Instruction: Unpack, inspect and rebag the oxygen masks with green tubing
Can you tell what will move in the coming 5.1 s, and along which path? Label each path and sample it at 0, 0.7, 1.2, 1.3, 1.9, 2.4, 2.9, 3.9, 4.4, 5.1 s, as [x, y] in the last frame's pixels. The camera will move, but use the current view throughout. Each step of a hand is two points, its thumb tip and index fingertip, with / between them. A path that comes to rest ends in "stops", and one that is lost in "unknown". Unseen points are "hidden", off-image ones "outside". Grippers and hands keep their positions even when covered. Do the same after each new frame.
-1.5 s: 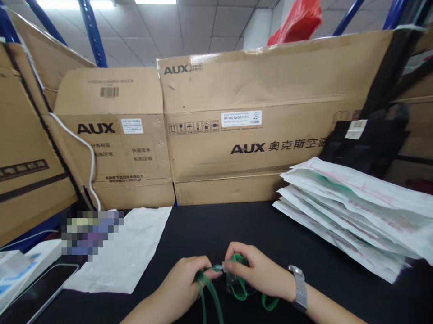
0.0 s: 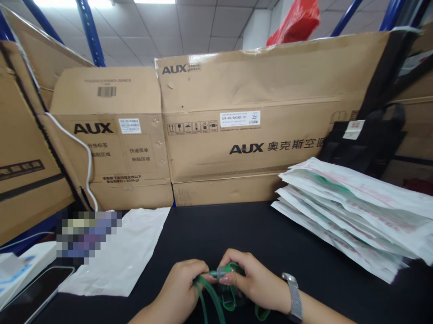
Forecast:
oxygen mask with green tubing: [222, 290] [222, 283] [221, 275] [219, 274] [213, 269] [209, 254] [227, 236] [241, 219] [239, 219] [235, 226]
white and clear packaging pouch: [122, 252] [122, 252] [122, 252] [122, 252] [122, 252] [122, 252] [124, 247] [179, 244] [173, 237] [178, 243]
left hand: [211, 273]/[208, 289] [208, 261]/[207, 276] [203, 247]/[200, 261] [201, 246]/[202, 258] [192, 233]/[191, 248] [184, 230]/[183, 248] [170, 235]/[155, 223] [208, 287]/[201, 238] [199, 254]/[199, 243] [192, 253]/[186, 261]
right hand: [218, 277]/[223, 277] [242, 297]/[215, 255] [232, 272]/[214, 244] [228, 277]/[215, 255] [221, 245]/[222, 244] [222, 239]/[221, 244] [239, 226]/[236, 227] [254, 215]/[254, 215] [253, 216]/[252, 216] [246, 222]/[243, 219]

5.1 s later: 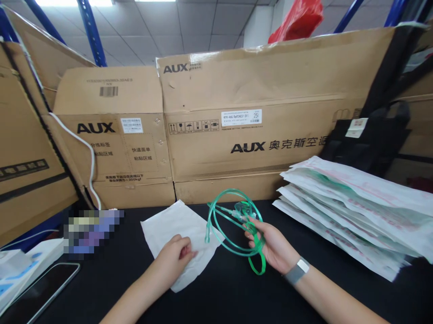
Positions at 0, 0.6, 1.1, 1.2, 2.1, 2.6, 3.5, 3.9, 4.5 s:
oxygen mask with green tubing: [236, 224] [227, 243] [220, 252] [219, 252] [219, 266] [222, 265] [213, 267] [189, 258] [187, 253]
white and clear packaging pouch: [180, 240] [148, 259] [147, 252] [146, 251] [159, 251] [169, 250] [183, 244] [183, 246] [189, 252]
left hand: [195, 251]/[188, 258] [195, 242]/[190, 256] [188, 235]/[190, 244] [190, 236]/[191, 246] [198, 245]/[198, 251] [203, 253]/[205, 257] [206, 258]/[208, 265] [216, 271]/[218, 279] [229, 287]/[229, 297]
right hand: [247, 220]/[245, 217] [238, 228]/[237, 229] [231, 240]/[230, 239] [230, 243]/[228, 241] [226, 247]/[218, 234] [223, 241]/[215, 236] [219, 249]/[208, 246] [213, 277]/[202, 246] [211, 281]/[200, 268]

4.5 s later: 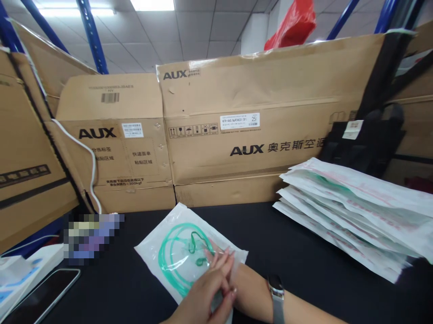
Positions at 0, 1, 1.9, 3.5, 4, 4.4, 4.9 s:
oxygen mask with green tubing: [188, 257] [207, 293] [202, 272] hidden hidden hidden [256, 219]
white and clear packaging pouch: [189, 257] [220, 288] [205, 263] [203, 210] [228, 249] [230, 246] [179, 235]
left hand: [230, 292]/[231, 302] [204, 252]/[205, 263] [185, 230]/[187, 234] [177, 234]/[181, 217] [187, 252]/[207, 236] [181, 253]/[207, 238] [172, 252]/[171, 240]
right hand: [212, 285]/[201, 273] [227, 270]/[218, 271] [254, 210]/[245, 207] [261, 211]/[253, 205] unknown

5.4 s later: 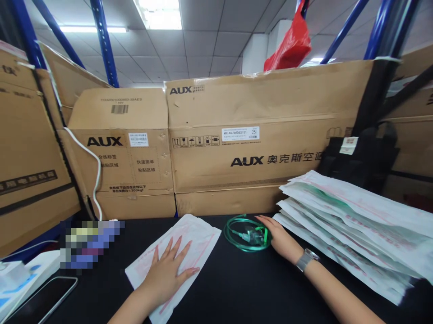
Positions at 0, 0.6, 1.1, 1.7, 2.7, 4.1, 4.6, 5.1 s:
oxygen mask with green tubing: [247, 233] [244, 233] [237, 229] [241, 225] stops
white and clear packaging pouch: [175, 261] [127, 259] [128, 255] stops
white and clear packaging pouch: [359, 202] [359, 202] [359, 202] [369, 202] [229, 252] [231, 270] [227, 274] [178, 238]
left hand: [194, 268]/[190, 242] [159, 244]/[144, 236] [158, 240]/[148, 228] [166, 234]/[156, 219] [179, 235]/[196, 247] [197, 277]/[203, 250] [187, 245]/[192, 237] [144, 223]/[146, 214]
right hand: [270, 233]/[255, 217] [243, 242]/[241, 225] [229, 230]/[223, 219] [322, 200]/[318, 186] [266, 273]/[241, 257] [249, 267]/[235, 255] [246, 248]/[239, 252] [270, 221]/[269, 219]

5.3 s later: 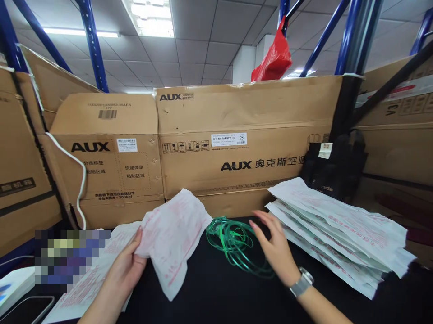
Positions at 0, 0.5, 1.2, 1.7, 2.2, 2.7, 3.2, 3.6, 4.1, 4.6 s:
white and clear packaging pouch: [173, 237] [211, 236] [200, 252] [153, 259] [115, 265] [119, 264] stops
white and clear packaging pouch: [338, 212] [338, 212] [338, 212] [338, 212] [338, 212] [334, 214] [298, 189] [248, 214] [191, 277] [208, 297]
oxygen mask with green tubing: hidden hidden hidden hidden hidden hidden hidden [243, 212] [188, 286] [196, 304]
left hand: [144, 237]/[145, 223] [164, 246]/[166, 233] [168, 242]/[168, 251] unknown
right hand: [251, 225]/[252, 215] [225, 286]/[208, 253] [213, 289]/[204, 281] [215, 275]/[212, 282] [224, 260]/[219, 265] [313, 212]/[314, 202] [318, 208]/[309, 194] [270, 221]/[263, 214] [250, 233]/[242, 219] [238, 259]/[236, 255]

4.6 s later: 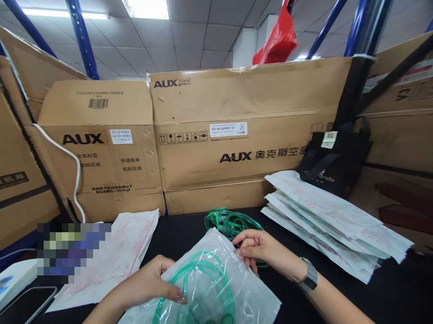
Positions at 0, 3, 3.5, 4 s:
white and clear packaging pouch: [206, 288] [122, 248] [119, 253] [115, 254]
oxygen mask with green tubing: [196, 293] [244, 230] stops
left hand: [184, 301]/[181, 296] [107, 292]/[123, 236] [116, 264]/[98, 248] [99, 259]/[97, 233]
right hand: [237, 249]/[235, 245] [262, 225]/[259, 217] stops

